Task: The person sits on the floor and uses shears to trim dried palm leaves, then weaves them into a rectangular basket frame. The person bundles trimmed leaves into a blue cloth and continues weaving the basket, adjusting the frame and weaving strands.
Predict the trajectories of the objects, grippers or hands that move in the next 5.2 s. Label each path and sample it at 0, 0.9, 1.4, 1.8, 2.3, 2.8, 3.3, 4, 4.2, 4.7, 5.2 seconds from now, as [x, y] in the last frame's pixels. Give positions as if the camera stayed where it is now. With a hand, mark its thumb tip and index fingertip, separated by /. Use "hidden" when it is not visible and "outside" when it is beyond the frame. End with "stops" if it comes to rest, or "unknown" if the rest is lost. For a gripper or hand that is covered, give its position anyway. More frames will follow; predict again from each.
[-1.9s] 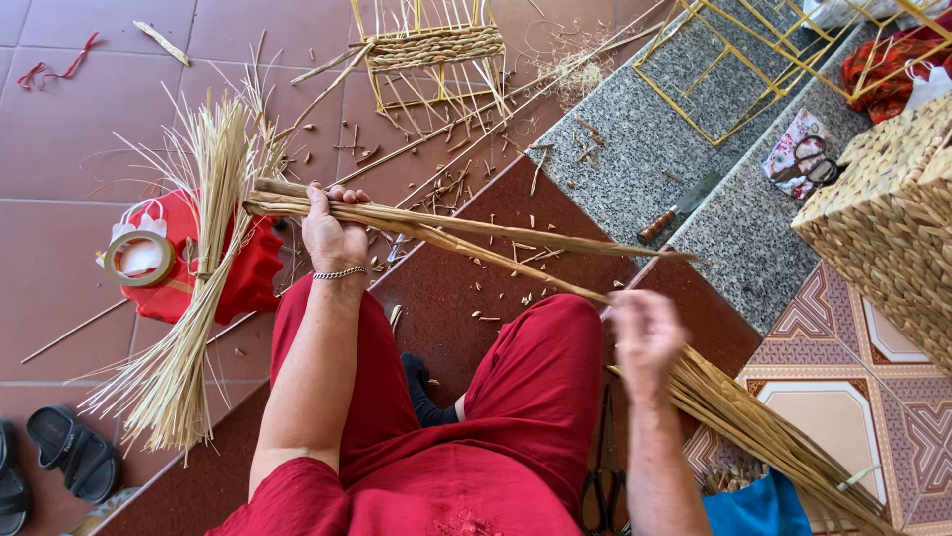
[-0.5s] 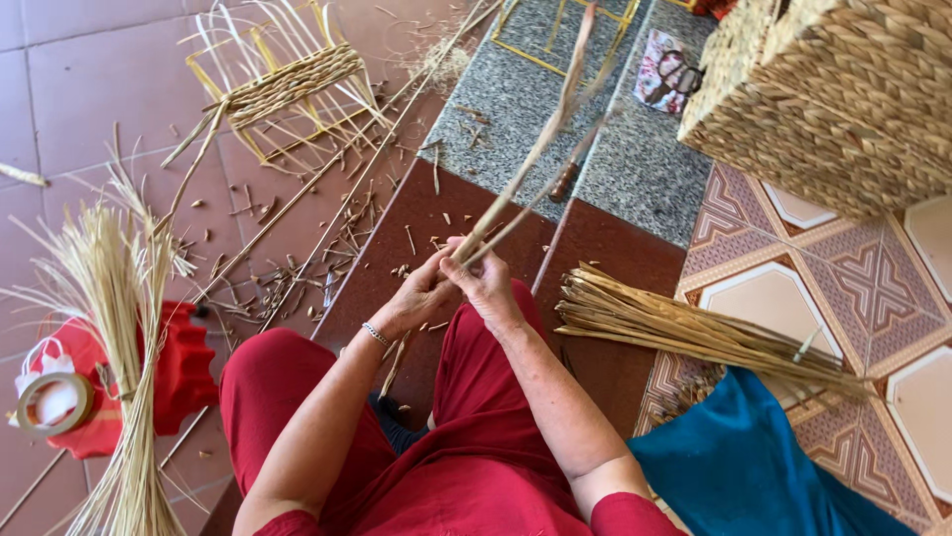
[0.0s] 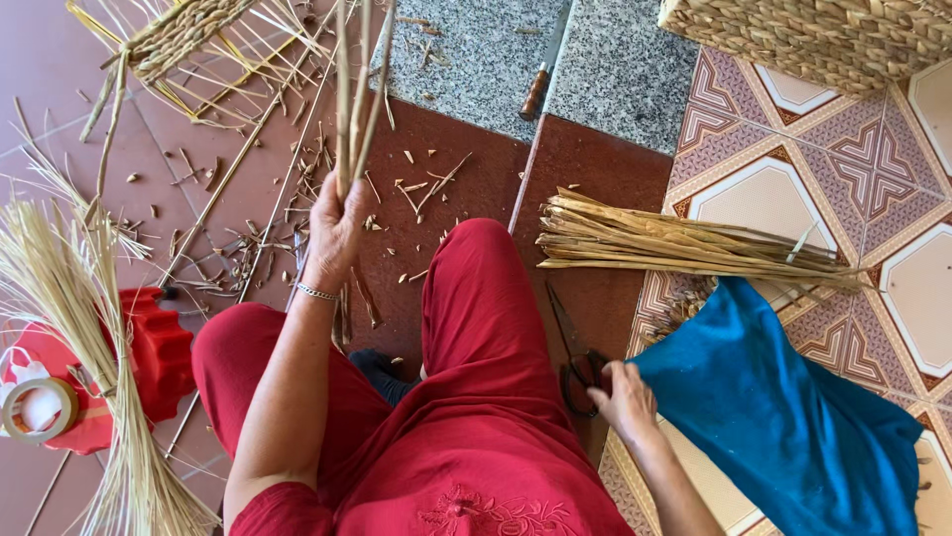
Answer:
few dried palm leaf strands: [351, 149] [380, 145] [384, 148] [389, 161] [411, 172] [415, 183] [291, 149] [280, 222] [295, 264] [311, 346] [334, 342]
black shears: [577, 357] [583, 306] [514, 171] [533, 144] [577, 83] [561, 105] [575, 118] [419, 258] [394, 207] [371, 225] [374, 234]
left hand: [361, 188]/[360, 172] [383, 200]/[393, 199] [381, 208]/[389, 204] [389, 213]/[397, 209] [401, 222]/[410, 218] [405, 225]/[411, 214] [325, 165]/[334, 167] [203, 238]/[233, 214] [222, 275]/[255, 264] [232, 394]/[267, 375] [348, 379]/[290, 322]
right hand: [589, 387]/[605, 368] [608, 324]/[572, 289] [530, 185]/[511, 158] [557, 169]/[524, 124] [585, 116]/[551, 82] [564, 137]/[556, 82] [601, 157]/[553, 111] [454, 260]/[429, 235] [445, 204]/[421, 229] [411, 219]/[403, 224] [408, 231]/[412, 241]

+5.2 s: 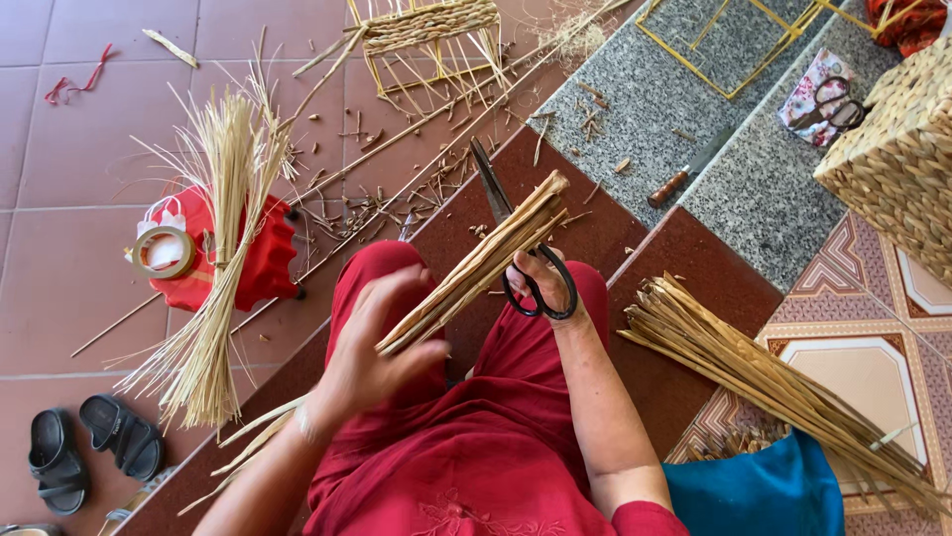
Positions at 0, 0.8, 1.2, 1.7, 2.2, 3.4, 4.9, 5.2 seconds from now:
few dried palm leaf strands: [416, 322] [389, 269] [398, 279] [404, 278] [403, 287] [406, 292] [512, 148] [557, 174]
black shears: [518, 241] [501, 265] [500, 260] [526, 263] [491, 284] [497, 266] [588, 453] [577, 450]
left hand: [434, 354]/[410, 285] [410, 251]/[415, 251] [419, 261]/[426, 264] [414, 256]/[418, 250] [425, 262]/[426, 254] [427, 262]/[442, 254] [486, 133]/[489, 122] [508, 163]/[510, 158]
right hand: [520, 254]/[516, 264] [522, 284]/[487, 242] [511, 285]/[489, 237] [535, 289]/[502, 249] [501, 311]/[484, 257] [503, 296]/[491, 243] [582, 481]/[606, 453] [572, 474]/[589, 461]

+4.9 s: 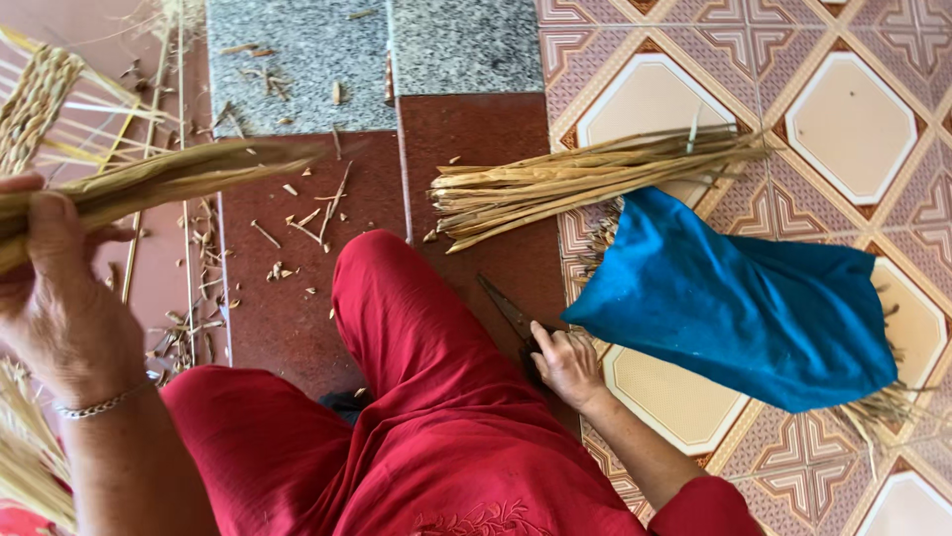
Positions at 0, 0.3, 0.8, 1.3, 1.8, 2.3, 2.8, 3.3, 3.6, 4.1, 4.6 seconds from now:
few dried palm leaf strands: [112, 194] [191, 176] [501, 173] [641, 186] [603, 186] hidden hidden hidden hidden hidden hidden
black shears: [524, 331] [518, 332] [542, 314] stops
small tied bundle of palm leaves: [580, 179] [580, 179] [580, 179] [580, 179] [592, 159] [581, 164] [499, 52] [304, 29] [227, 44] [272, 27] [526, 78]
blue cloth: [736, 305] [736, 305] [736, 305] [736, 305] [736, 305] [736, 305] [729, 288] [616, 203] [526, 156] [542, 133] [562, 151]
large bundle of palm leaves: [736, 316] [736, 316] [736, 316] [736, 316] [736, 316] [736, 316] [732, 298] [624, 211] [542, 165] [558, 124] [567, 125]
left hand: [47, 213]/[43, 195] [108, 223]/[113, 210] [312, 225]/[325, 211] [529, 250]/[526, 246] [499, 246]/[504, 160] [475, 219]/[472, 201] [394, 142]/[379, 119] [265, 136]/[241, 121] [204, 178]/[178, 161] [228, 171]/[199, 156] [392, 201]/[387, 167]
right hand: [536, 354]/[535, 320] [527, 353]/[533, 332] [494, 220]/[477, 140] [633, 166]/[624, 170] [610, 188]/[600, 194] [644, 265]/[692, 213] [665, 319]/[700, 240] [546, 233]/[560, 168] [462, 189]/[453, 118] [505, 184]/[518, 130] [519, 273]/[514, 212]

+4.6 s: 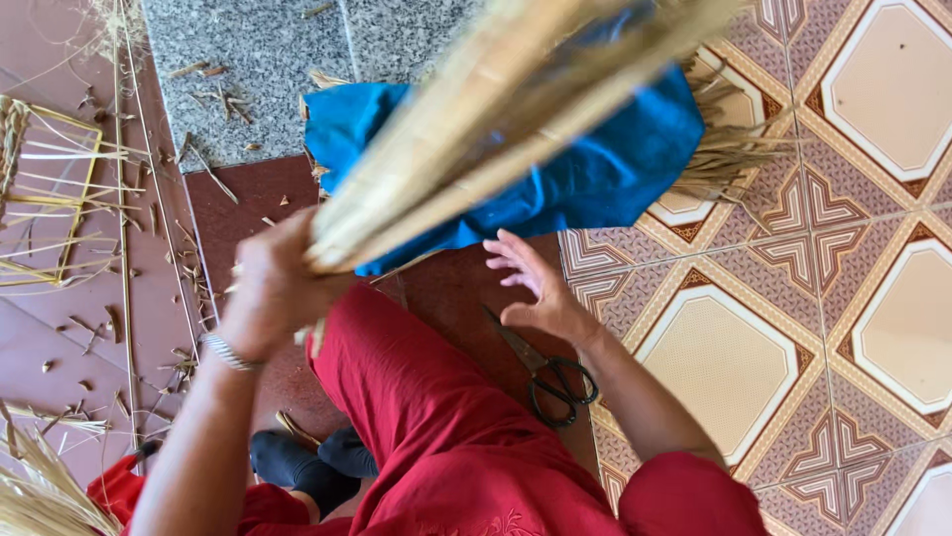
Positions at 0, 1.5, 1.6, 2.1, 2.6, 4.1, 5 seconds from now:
small tied bundle of palm leaves: [461, 141] [569, 272] [570, 272] [520, 220] [539, 222] [539, 222] hidden
blue cloth: [550, 164] [497, 144] [494, 136] [421, 127] [452, 119] [545, 72] [526, 170]
left hand: [352, 264]/[339, 227] [462, 282]/[476, 249] [469, 279]/[489, 243] [428, 237]/[439, 188] [459, 214]/[425, 188] [331, 172]/[329, 162] [422, 325]/[408, 306]
right hand: [509, 319]/[504, 237] [572, 170]/[582, 168] [584, 130]/[594, 130] [524, 53]/[540, 42] [561, 73]/[553, 65] [817, 67]/[819, 30] [682, 263]/[693, 242]

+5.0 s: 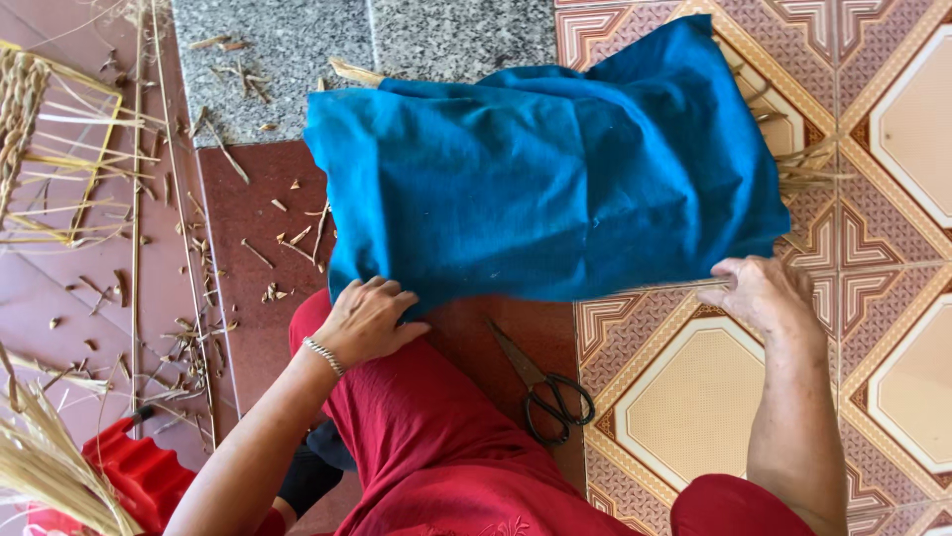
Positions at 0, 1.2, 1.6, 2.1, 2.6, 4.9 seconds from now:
blue cloth: [550, 179] [568, 179] [538, 183] [544, 201] [563, 186] [519, 171]
large bundle of palm leaves: [565, 182] [556, 183] [538, 180] [554, 200] [549, 188] [454, 184]
partly woven yellow basket frame: [27, 134] [27, 134] [27, 134] [27, 134] [27, 134] [64, 172]
left hand: [422, 328]/[410, 305] [438, 233]/[468, 194] [459, 284]/[474, 179] [459, 258]/[473, 177] [475, 241]/[488, 165] [1, 229]/[24, 222]
right hand: [699, 290]/[713, 269] [397, 117]/[432, 137] [534, 40]/[544, 44] [643, 105]/[664, 135] [561, 166]/[578, 101] [482, 182]/[502, 118]

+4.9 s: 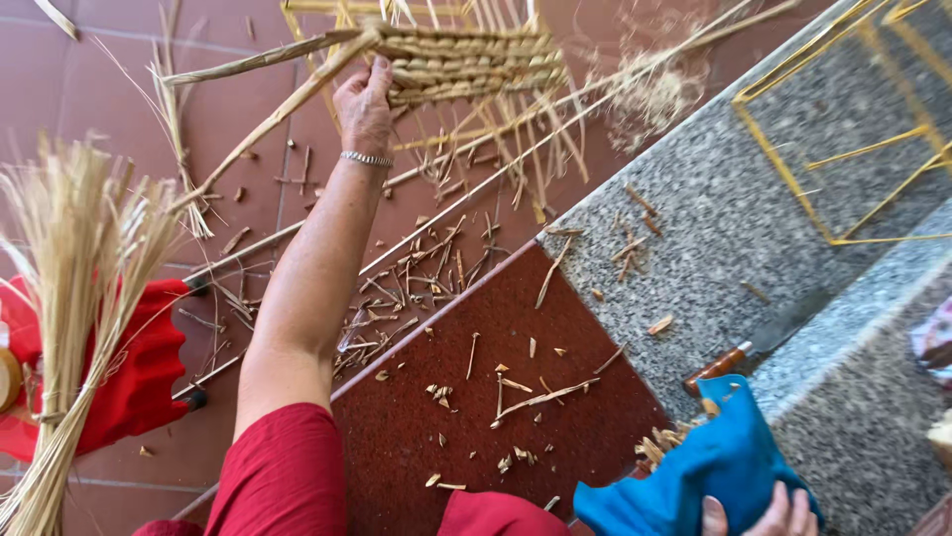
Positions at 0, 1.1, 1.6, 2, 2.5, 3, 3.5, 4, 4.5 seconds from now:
blue cloth: [707, 484] outside stops
large bundle of palm leaves: [669, 444] hidden outside outside outside hidden hidden hidden hidden
partly woven yellow basket frame: [454, 67] outside outside outside outside outside outside [379, 494] [380, 494]
left hand: [382, 55]/[395, 67] outside [181, 521]/[215, 496] [256, 524]/[215, 507] [494, 522]/[496, 475] [497, 508]/[496, 464] [266, 495]/[245, 480] [245, 397]/[262, 394] [260, 380]/[267, 381]
right hand: [713, 500]/[785, 488] outside outside outside outside outside outside [562, 429]/[569, 413] [551, 436]/[559, 424]

